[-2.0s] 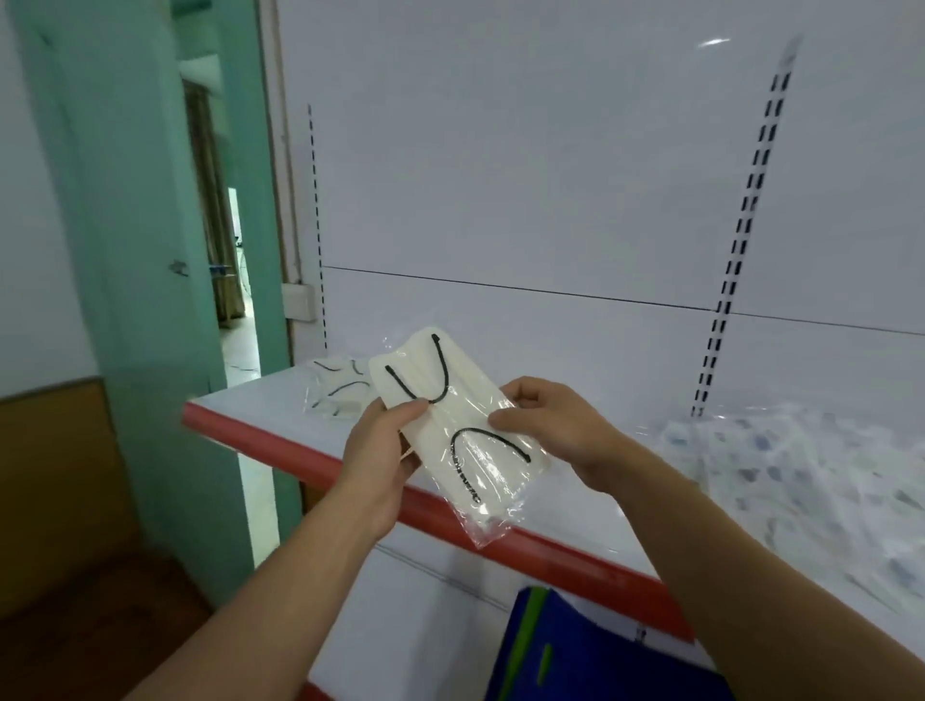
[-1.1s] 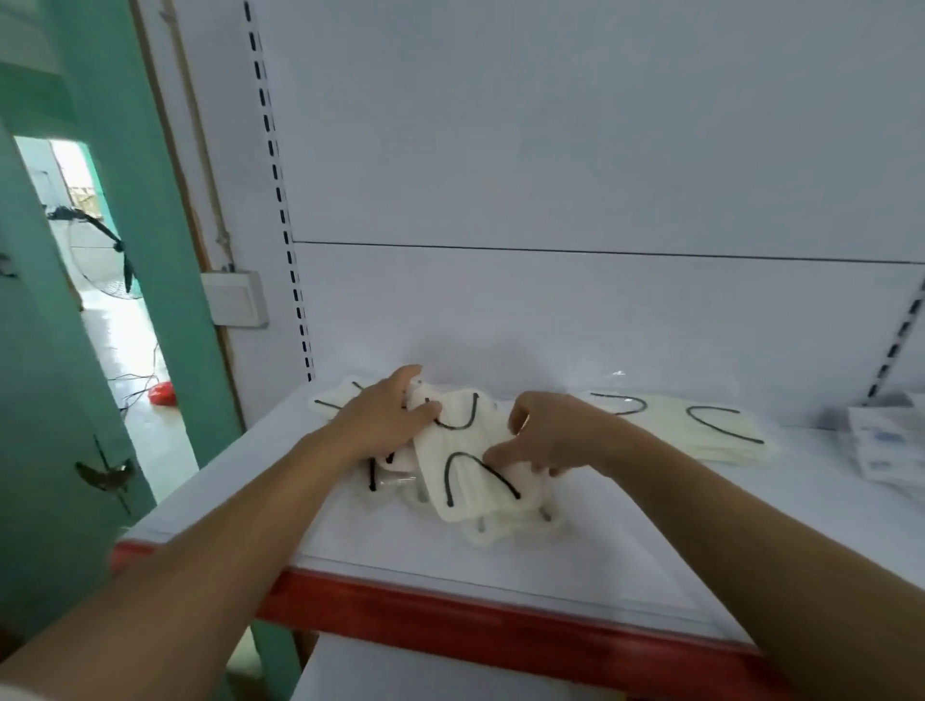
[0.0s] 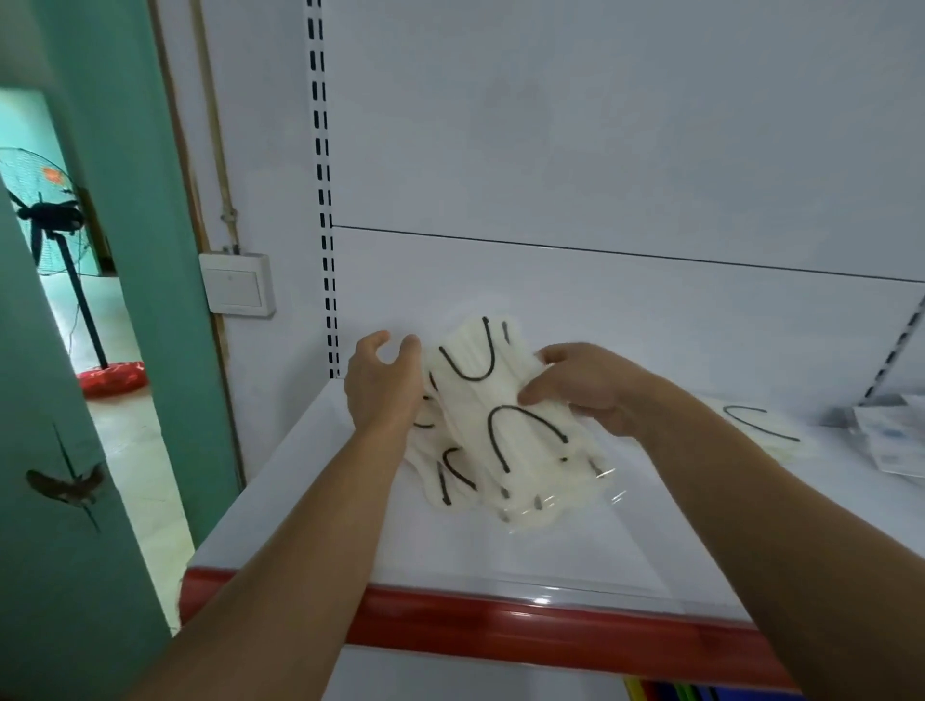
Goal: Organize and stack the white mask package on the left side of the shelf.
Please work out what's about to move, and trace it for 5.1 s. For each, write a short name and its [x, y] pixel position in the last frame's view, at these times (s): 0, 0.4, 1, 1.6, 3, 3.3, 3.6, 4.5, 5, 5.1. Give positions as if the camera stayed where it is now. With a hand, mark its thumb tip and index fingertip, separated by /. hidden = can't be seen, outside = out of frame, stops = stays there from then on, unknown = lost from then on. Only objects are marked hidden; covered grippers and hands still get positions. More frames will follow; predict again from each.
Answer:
bunch of white masks with black loops: [509, 419] [633, 399] [767, 398] [778, 476] [748, 375] [699, 397] [702, 399] [713, 404] stops
left hand: [408, 332]/[385, 324] [573, 354]/[504, 294] [698, 413]/[679, 374] [700, 463]/[695, 414] [661, 359]/[631, 320] [634, 384]/[603, 350] [641, 375]/[617, 357] [710, 441]/[656, 380] stops
right hand: [523, 404]/[516, 384] [665, 380]/[635, 348] outside/[911, 377] [856, 514]/[880, 400] [831, 374]/[818, 363] [773, 392]/[774, 380] [765, 384]/[764, 377] [751, 446]/[762, 379] [754, 435]/[757, 378] [755, 428]/[756, 381]

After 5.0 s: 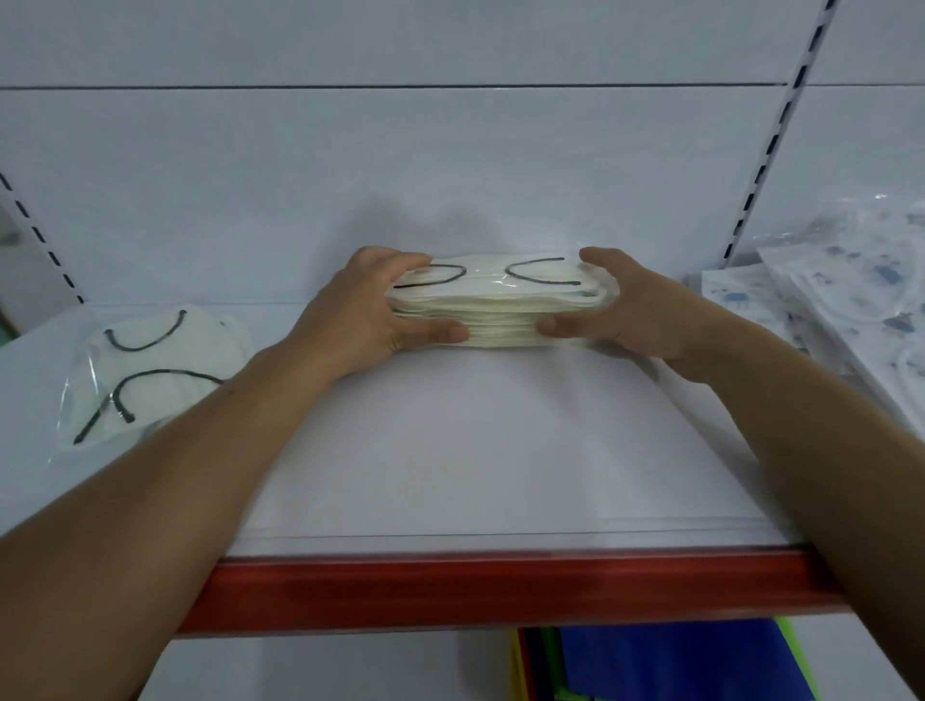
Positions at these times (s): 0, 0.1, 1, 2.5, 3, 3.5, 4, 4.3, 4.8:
bunch of white masks with black loops: [494, 283] [495, 283] [460, 282] stops
small bunch of white masks with black loops: [152, 376] [152, 376] [152, 376] [166, 389] [226, 239] [335, 294] [367, 327] [363, 338] [363, 328]
left hand: [465, 334]/[437, 256] [465, 327]/[437, 258] [209, 350]/[225, 320] [102, 383]/[121, 347] [171, 251]/[177, 208] [269, 301]/[205, 280] [302, 331]/[296, 290] [291, 337]/[290, 293] [273, 332]/[298, 297]
right hand: [541, 316]/[574, 247] [544, 307]/[573, 251] [312, 250]/[308, 240] [150, 363]/[131, 304] [293, 218]/[398, 166] [457, 312]/[477, 244] [462, 329]/[483, 248] [460, 343]/[472, 284] [488, 352]/[485, 325]

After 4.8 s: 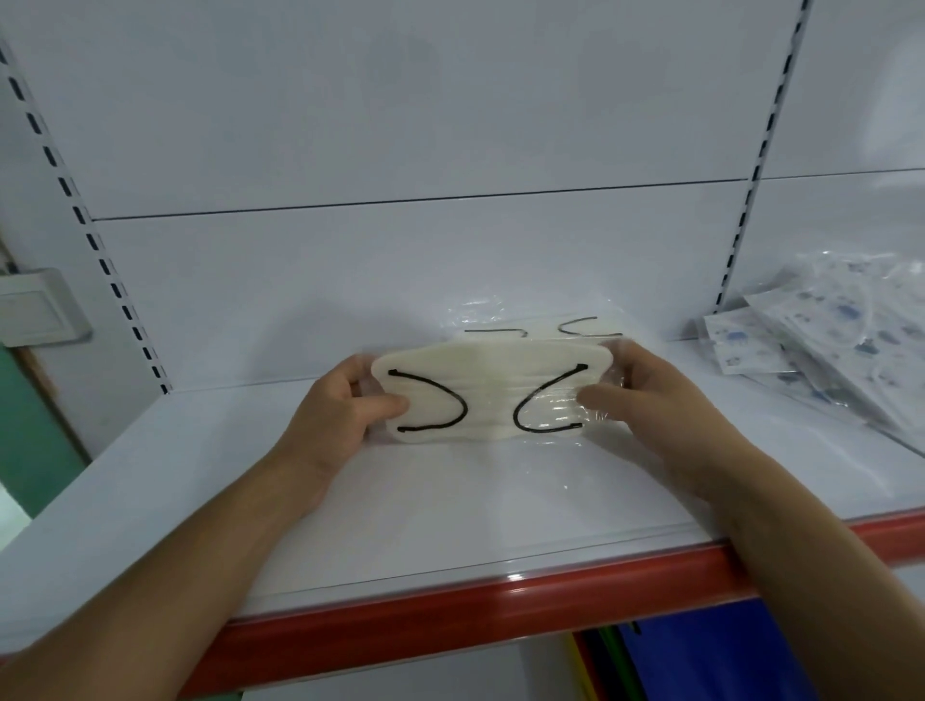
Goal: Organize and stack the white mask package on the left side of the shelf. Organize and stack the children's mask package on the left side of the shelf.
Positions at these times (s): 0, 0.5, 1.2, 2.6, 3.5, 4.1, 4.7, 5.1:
bunch of white masks with black loops: [538, 328] [538, 328] [538, 328] [367, 385] [342, 383] stops
small bunch of white masks with black loops: [491, 390] [526, 305] [541, 336] [366, 354] [340, 354] stops
stack of white masks with black loops: [542, 382] [542, 382] [542, 382] [370, 409] [349, 409] stops
bunch of patterned children's mask packets: [853, 332] [853, 332] [853, 332] [853, 332] [853, 332] [817, 350] [804, 273] [671, 273]
left hand: [412, 400]/[415, 369] [427, 302]/[397, 263] [470, 322]/[470, 325] [269, 343]/[277, 341] [782, 394]/[757, 390] [913, 343]/[869, 332] outside/[893, 260] [748, 275]/[680, 250]
right hand: [576, 399]/[573, 378] [613, 291]/[612, 263] [605, 298]/[617, 296] [427, 336]/[429, 341] [812, 308]/[801, 284] outside outside [783, 318]/[781, 280]

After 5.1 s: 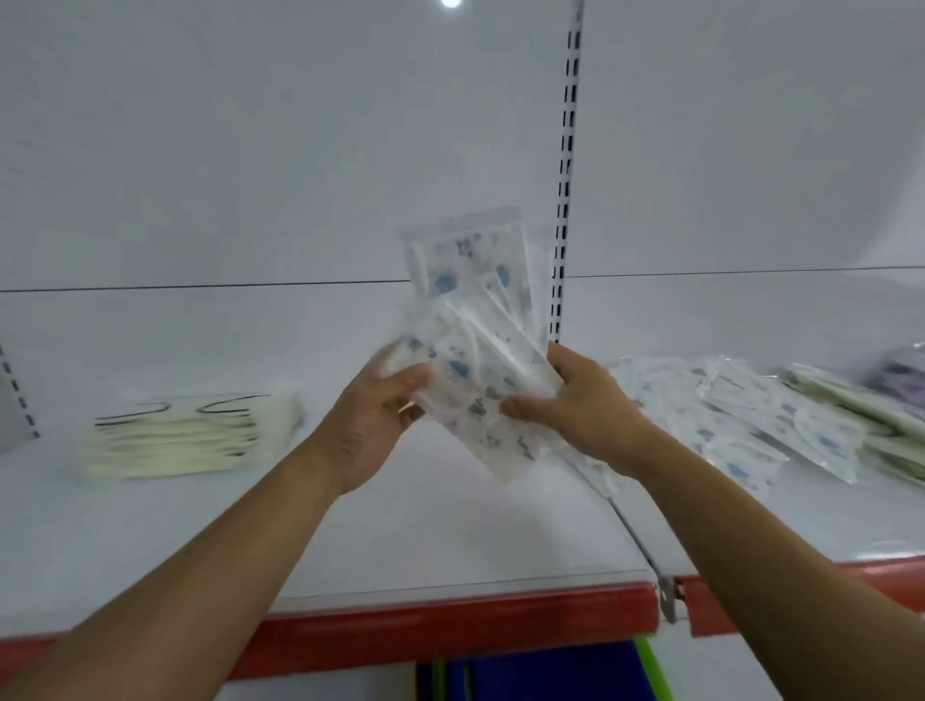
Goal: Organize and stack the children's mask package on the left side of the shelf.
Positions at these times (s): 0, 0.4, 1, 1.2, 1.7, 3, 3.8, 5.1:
bunch of patterned children's mask packets: [477, 354] [425, 450] [436, 404] [439, 414] [429, 423] [414, 424] [409, 432] [360, 420]
bunch of patterned children's mask packets: [694, 419] [694, 419] [694, 419] [694, 419] [694, 419] [694, 419] [694, 419] [628, 420]
left hand: [441, 365]/[436, 338] [379, 399]/[363, 370] [406, 421]/[369, 369] [401, 418]/[382, 398] [354, 368]/[352, 362] [361, 390]/[341, 367] [408, 459]/[384, 417] [665, 460]/[679, 439]
right hand: [498, 402]/[509, 368] [445, 408]/[452, 348] [467, 396]/[497, 328] [464, 423]/[488, 352] [465, 434]/[468, 378] [454, 419]/[454, 414] [449, 424]/[452, 427] [675, 429]/[684, 440]

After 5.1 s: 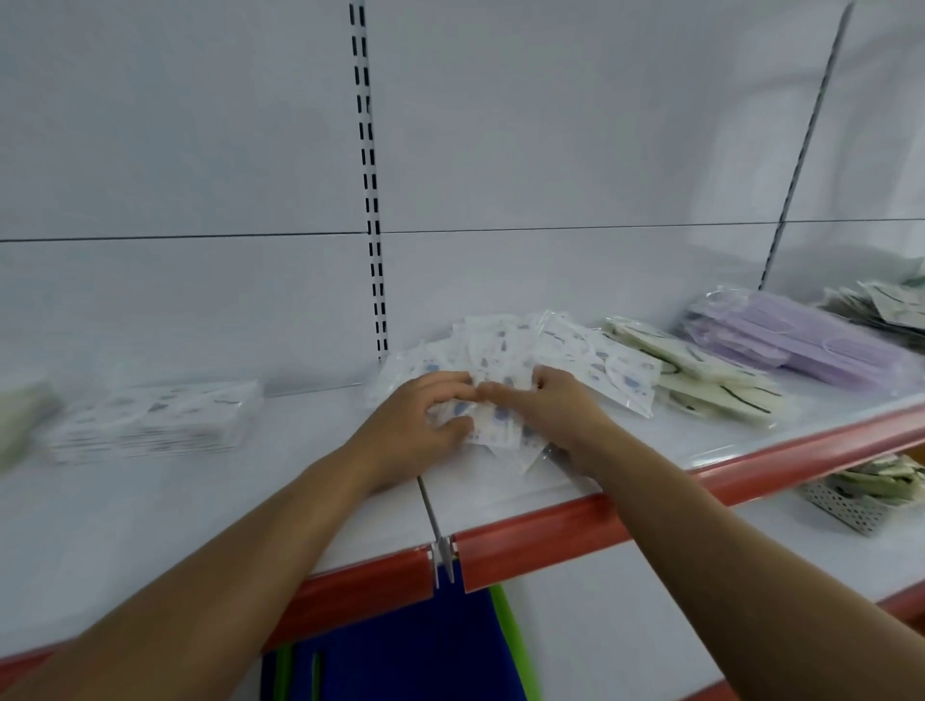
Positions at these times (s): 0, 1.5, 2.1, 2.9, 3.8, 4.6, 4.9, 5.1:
bunch of patterned children's mask packets: [484, 383] [468, 380] [273, 343] [85, 405] [49, 481] [81, 478] [63, 474] [64, 475]
single white mask packet: hidden hidden [353, 471] [307, 479] stops
left hand: [472, 417]/[488, 395] [430, 367]/[423, 354] [67, 310]/[220, 338] outside/[33, 407] outside [1, 485]/outside outside outside/[2, 439]
right hand: [480, 384]/[494, 395] [493, 395]/[481, 374] [301, 371]/[288, 334] [121, 440]/[182, 359] [80, 453]/[127, 323] [101, 484]/[122, 443] [134, 445]/[204, 437] [63, 452]/[153, 438]

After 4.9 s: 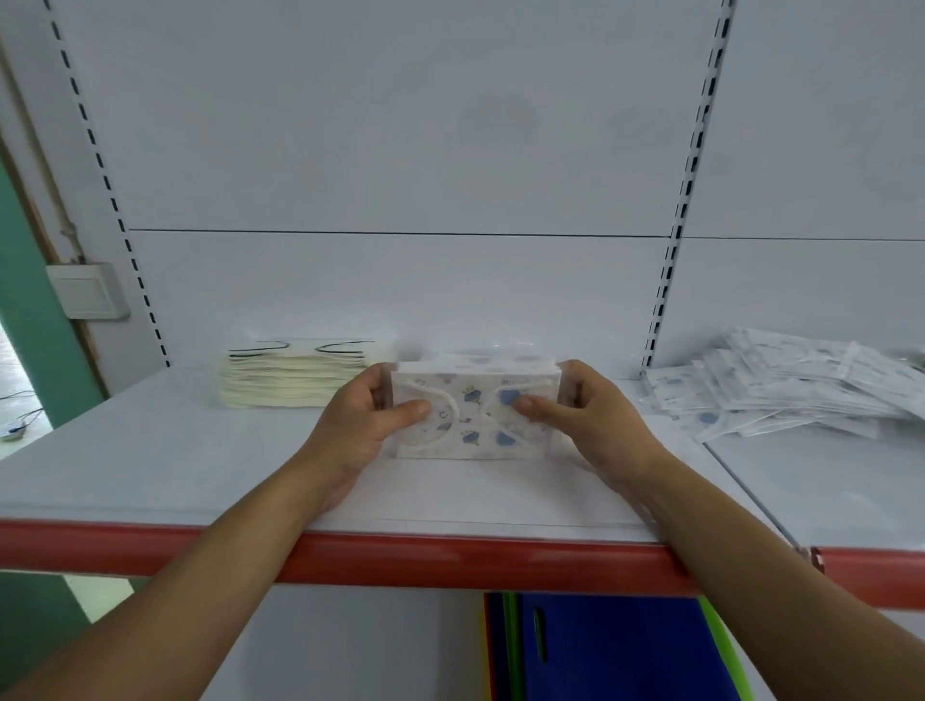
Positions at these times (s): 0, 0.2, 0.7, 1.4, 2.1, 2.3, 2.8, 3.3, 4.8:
bunch of patterned children's mask packets: [474, 413] [474, 414] [469, 414] [507, 344] [502, 362] [499, 364] [497, 362] [510, 362] [510, 362]
single white mask packet: [672, 438] [672, 438] [672, 438] [672, 438] [672, 438] [672, 438] [672, 438] [672, 438] [724, 347]
left hand: [426, 408]/[424, 382] [431, 414]/[424, 379] [430, 411]/[431, 378] [511, 399]/[486, 342] [507, 404]/[489, 348] [507, 398]/[485, 351] [504, 410]/[485, 350] [527, 378]/[503, 349] [686, 339]/[675, 338]
right hand: [517, 401]/[570, 405] [497, 398]/[516, 398] [510, 409]/[523, 396] [529, 343]/[532, 341] [524, 345]/[527, 359] [522, 348]/[526, 363] [535, 334]/[542, 354] [592, 351]/[596, 357] [838, 393]/[803, 351]

